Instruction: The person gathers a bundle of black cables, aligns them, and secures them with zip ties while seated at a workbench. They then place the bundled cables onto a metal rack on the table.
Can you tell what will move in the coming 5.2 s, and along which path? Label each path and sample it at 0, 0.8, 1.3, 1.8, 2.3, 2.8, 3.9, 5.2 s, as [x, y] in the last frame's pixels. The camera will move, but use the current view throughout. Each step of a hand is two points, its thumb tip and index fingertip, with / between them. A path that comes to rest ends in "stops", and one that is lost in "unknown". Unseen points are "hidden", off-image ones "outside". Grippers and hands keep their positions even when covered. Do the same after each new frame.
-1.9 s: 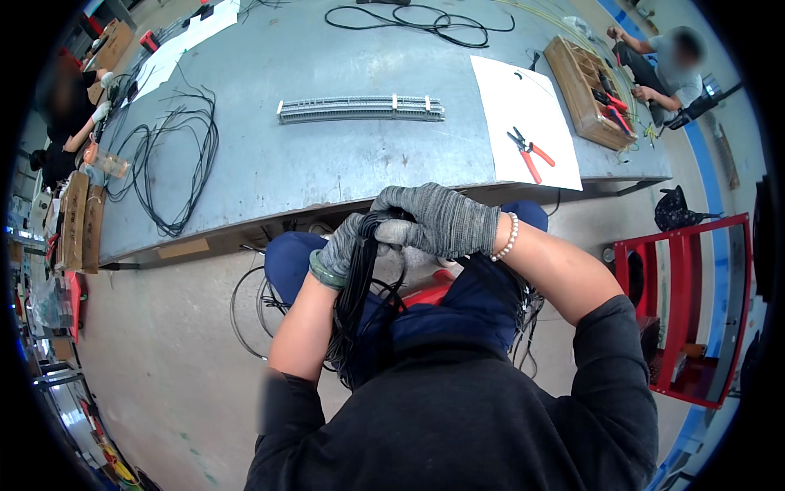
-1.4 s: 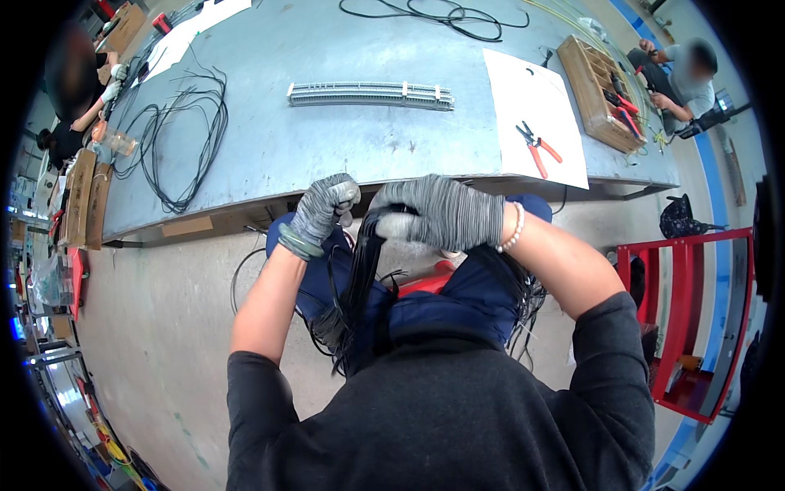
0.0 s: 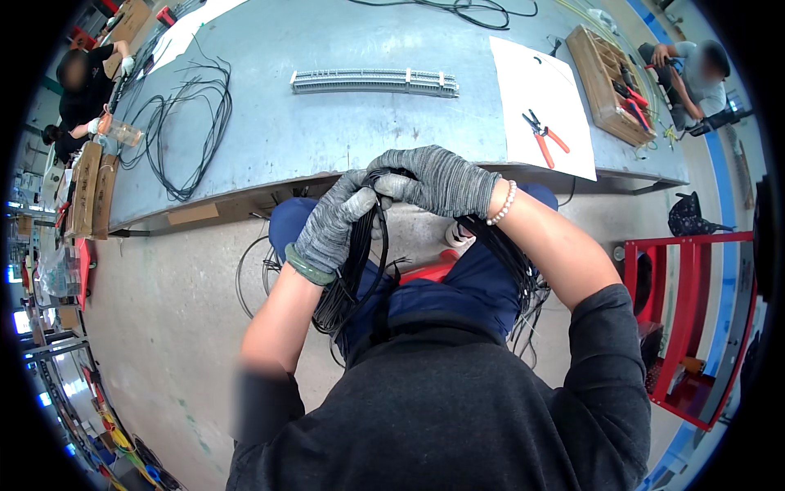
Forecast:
bundle of black cables: [364, 218] [376, 206] [378, 207] [375, 201] [376, 195] [377, 213] [369, 217] [363, 215]
long black spiral wrap strip: [384, 252] [341, 270] [396, 243] [337, 265] hidden hidden hidden hidden
left hand: [371, 192]/[383, 183] [376, 210]/[388, 190] [400, 210]/[411, 203] [356, 195]/[360, 199] [372, 216]/[353, 204] [391, 186]/[366, 192] [347, 219]/[361, 212] [296, 274]/[286, 257]
right hand: [380, 185]/[376, 177] [390, 189]/[382, 181] [389, 188]/[381, 181] [390, 187]/[380, 176] [387, 181]/[379, 173] [395, 181]/[388, 173] [383, 217]/[359, 204] [379, 211]/[364, 196]

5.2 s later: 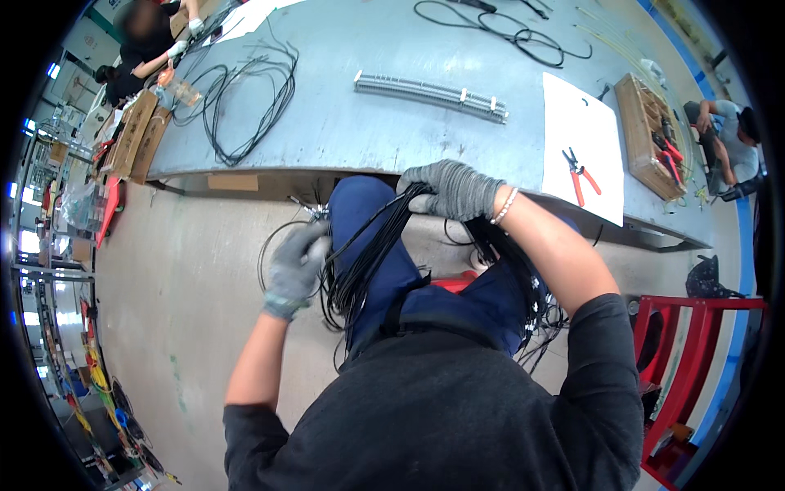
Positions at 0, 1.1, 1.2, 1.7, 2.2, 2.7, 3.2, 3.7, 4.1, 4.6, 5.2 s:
bundle of black cables: [400, 209] [403, 210] [401, 210] [399, 215] [404, 195] [408, 183] [410, 181] [413, 179] [410, 181] [417, 189] [424, 183]
long black spiral wrap strip: hidden [432, 233] [442, 244] [416, 240] [414, 230] [410, 229] [407, 227] hidden hidden hidden hidden
left hand: [324, 252]/[318, 235] [438, 259]/[431, 247] [452, 275]/[442, 263] [386, 230]/[400, 241] [395, 219]/[391, 197] [413, 195]/[409, 185] [418, 204]/[413, 185] [415, 196]/[412, 181] [411, 196]/[408, 182] [401, 201]/[409, 189] [417, 206]/[426, 193]
right hand: [415, 208]/[404, 193] [414, 214]/[408, 199] [411, 214]/[405, 196] [413, 214]/[405, 194] [414, 197]/[412, 178] [413, 199]/[410, 173] [422, 199]/[408, 170] [423, 192]/[407, 173] [422, 193]/[408, 173] [429, 201]/[415, 183] [429, 191]/[417, 172]

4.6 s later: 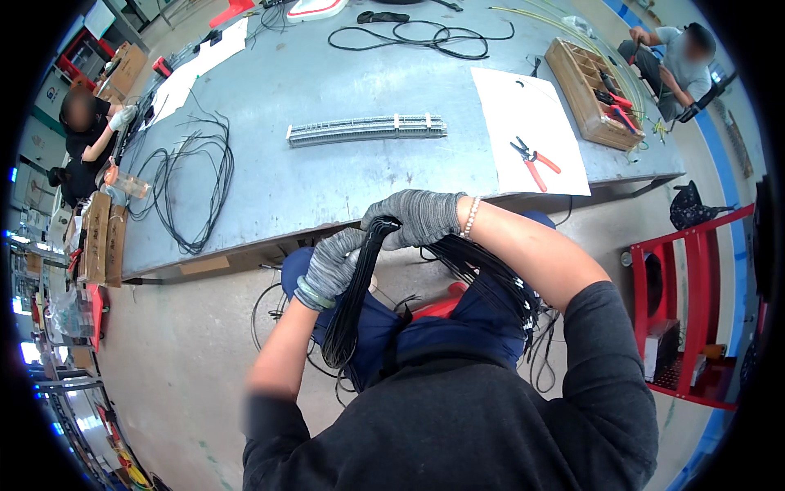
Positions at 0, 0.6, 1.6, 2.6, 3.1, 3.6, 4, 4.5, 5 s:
bundle of black cables: [375, 236] [380, 230] [361, 246] [369, 253] [369, 263] [367, 271] [371, 272] [362, 273] [363, 270]
long black spiral wrap strip: hidden hidden [345, 235] [202, 392] [295, 453] [234, 382] [188, 301] [252, 438] [302, 404]
left hand: [364, 251]/[368, 237] [380, 253]/[386, 236] [332, 236]/[336, 234] unknown
right hand: [390, 246]/[372, 232] [386, 242]/[369, 225] [370, 246]/[363, 233] [378, 245]/[368, 234] [382, 251]/[372, 240] [375, 273]/[364, 260] [378, 276]/[368, 263] [371, 278]/[355, 257] [370, 277]/[359, 253]

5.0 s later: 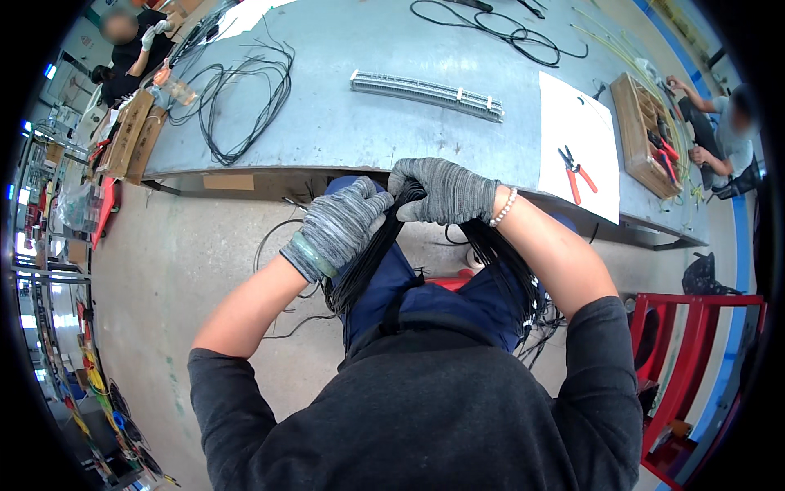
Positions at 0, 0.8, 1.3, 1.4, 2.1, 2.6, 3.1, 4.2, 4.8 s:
bundle of black cables: [397, 211] [403, 196] [405, 192] [411, 188] [419, 172] [415, 166] [405, 167] [418, 164] [416, 168]
long black spiral wrap strip: [294, 328] [356, 293] [390, 273] [393, 271] [388, 291] [433, 214] [435, 313] [440, 234] [384, 194]
left hand: [383, 219]/[387, 203] [406, 219]/[400, 200] [402, 218]/[398, 198] [411, 215]/[411, 204] [412, 202]/[404, 206] [409, 186]/[402, 198] [398, 190]/[388, 186] [397, 197]/[402, 187] [375, 195]/[373, 194]
right hand: [403, 218]/[398, 194] [403, 205]/[403, 187] [406, 204]/[404, 185] [409, 201]/[408, 180] [406, 221]/[405, 216] [456, 230]/[453, 217] [586, 308]/[583, 297] [356, 241]/[357, 261] [384, 216]/[398, 209]

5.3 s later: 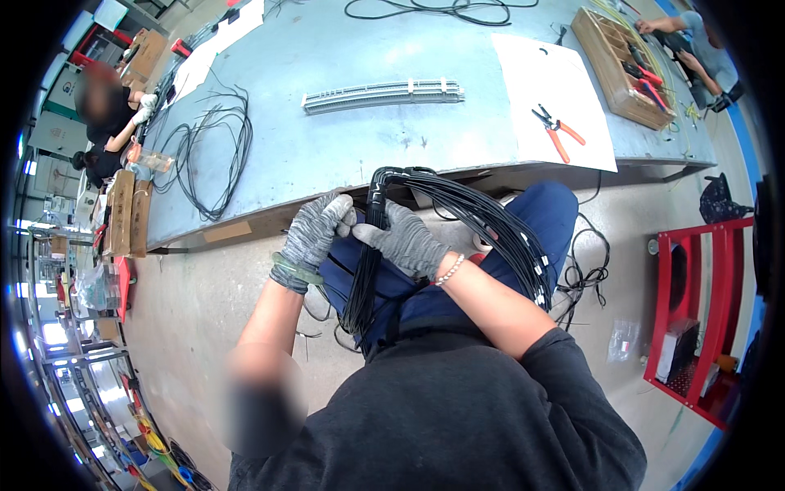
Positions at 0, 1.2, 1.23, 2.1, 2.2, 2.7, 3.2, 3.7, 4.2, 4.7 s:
bundle of black cables: [384, 178] [401, 186] [402, 185] [344, 159] [353, 153] [348, 162] [347, 159] [351, 157] [353, 163] [365, 159]
long black spiral wrap strip: [347, 271] [401, 247] [401, 247] [516, 226] [458, 238] [380, 231] [436, 239] [440, 249] [411, 266] [378, 211]
left hand: [348, 196]/[353, 221] [395, 214]/[405, 222] [394, 211]/[404, 222] [348, 190]/[345, 194] [351, 187]/[346, 189] [351, 200]/[347, 195] [354, 197]/[350, 190] [358, 199]/[353, 192] [362, 207]/[359, 197] [373, 200]/[368, 196]
right hand: [357, 230]/[367, 222] [404, 214]/[398, 206] [410, 216]/[403, 206] [671, 278]/[666, 267] [622, 247]/[617, 228] [394, 233]/[394, 217] [480, 249]/[477, 231] [629, 241]/[626, 231] [364, 194]/[364, 238] [379, 230]/[384, 218]

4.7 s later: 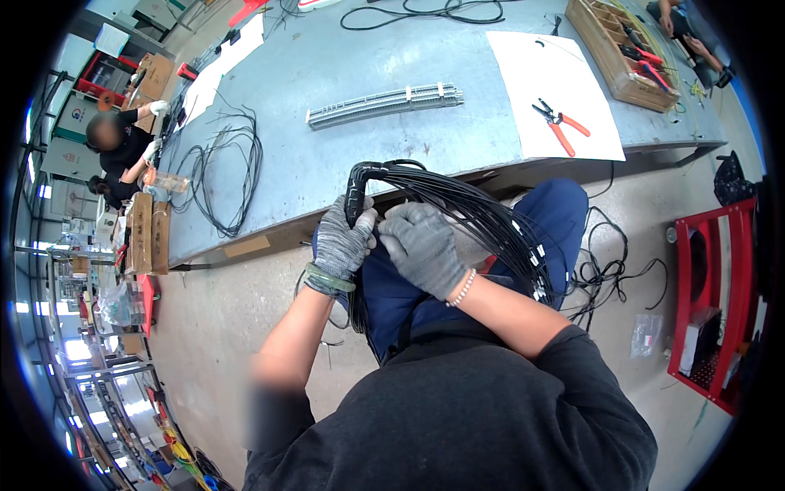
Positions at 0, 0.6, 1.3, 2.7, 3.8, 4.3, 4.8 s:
bundle of black cables: [364, 172] [363, 169] [377, 170] [380, 172] [382, 177] [369, 177] [366, 173]
long black spiral wrap strip: [380, 222] [445, 252] [356, 228] [444, 227] [387, 275] [539, 214] [437, 252]
left hand: [375, 211]/[371, 208] [355, 218]/[366, 200] [337, 247]/[336, 248] [368, 226]/[364, 214] [386, 217]/[393, 221] [377, 210]/[374, 225] [374, 217]/[373, 211]
right hand: [382, 240]/[386, 228] [346, 274]/[351, 277] [369, 236]/[375, 229] [368, 236]/[371, 226] [387, 217]/[383, 204] [646, 238]/[645, 229] [551, 253]/[545, 235]

